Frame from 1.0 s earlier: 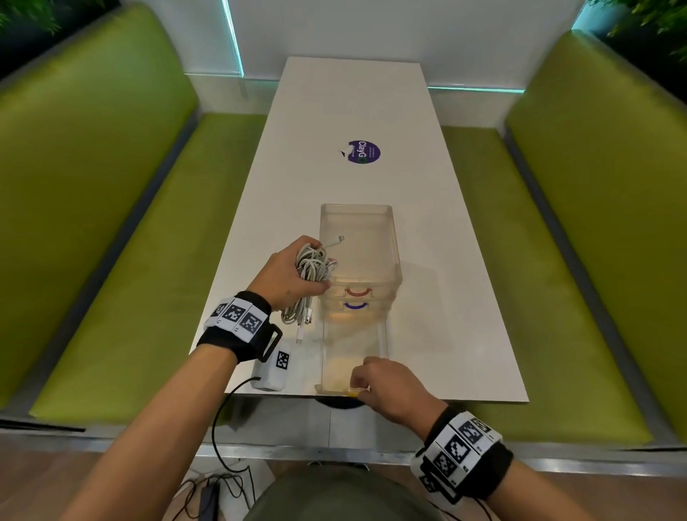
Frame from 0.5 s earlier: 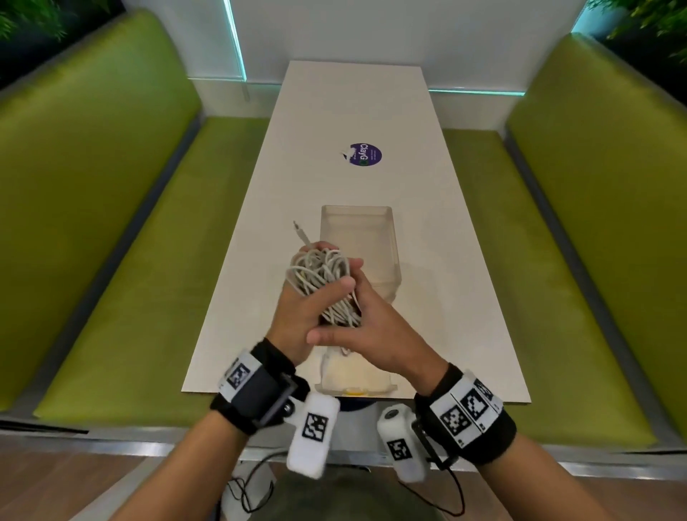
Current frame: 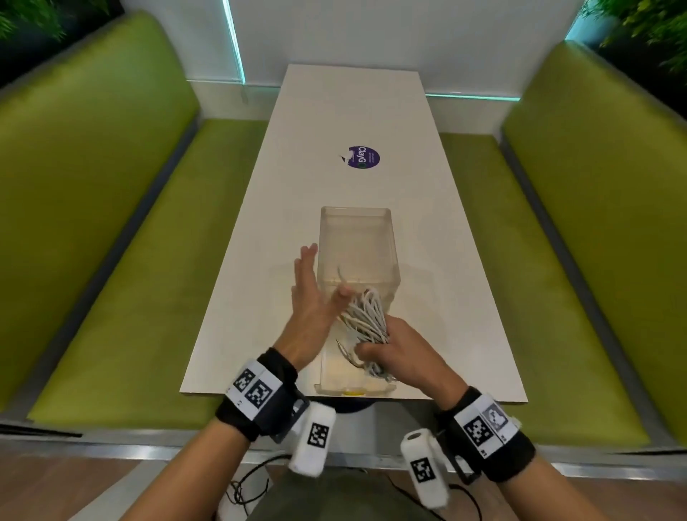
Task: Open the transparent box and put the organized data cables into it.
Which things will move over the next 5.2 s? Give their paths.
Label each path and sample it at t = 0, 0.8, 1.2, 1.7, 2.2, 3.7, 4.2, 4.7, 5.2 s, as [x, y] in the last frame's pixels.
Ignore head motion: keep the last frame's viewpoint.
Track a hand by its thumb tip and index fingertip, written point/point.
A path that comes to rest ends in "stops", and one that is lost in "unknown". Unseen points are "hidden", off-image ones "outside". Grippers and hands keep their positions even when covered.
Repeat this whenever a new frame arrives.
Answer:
bundle of white data cables: [366, 325] [353, 325] [349, 326] [351, 334] [348, 330] [350, 324] [348, 324] [345, 321] [342, 318]
transparent drawer with yellow handle: [352, 362] [352, 362] [352, 362] [352, 362] [352, 362] [355, 332] [355, 332] [347, 326] [348, 319]
left hand: [345, 288]/[316, 240] [339, 277]/[354, 262] [341, 279]/[352, 264] [342, 277]/[352, 263] [331, 276]/[344, 252] [327, 265]/[341, 245] [326, 266]/[341, 245] [322, 265]/[341, 245] [321, 263]/[340, 245]
right hand: [358, 349]/[353, 333] [362, 339]/[367, 318] [329, 323]/[376, 308] [342, 362]/[348, 334] [331, 346]/[346, 337] [352, 366]/[337, 315] [348, 370]/[340, 318] [355, 365]/[348, 335] [373, 351]/[349, 325]

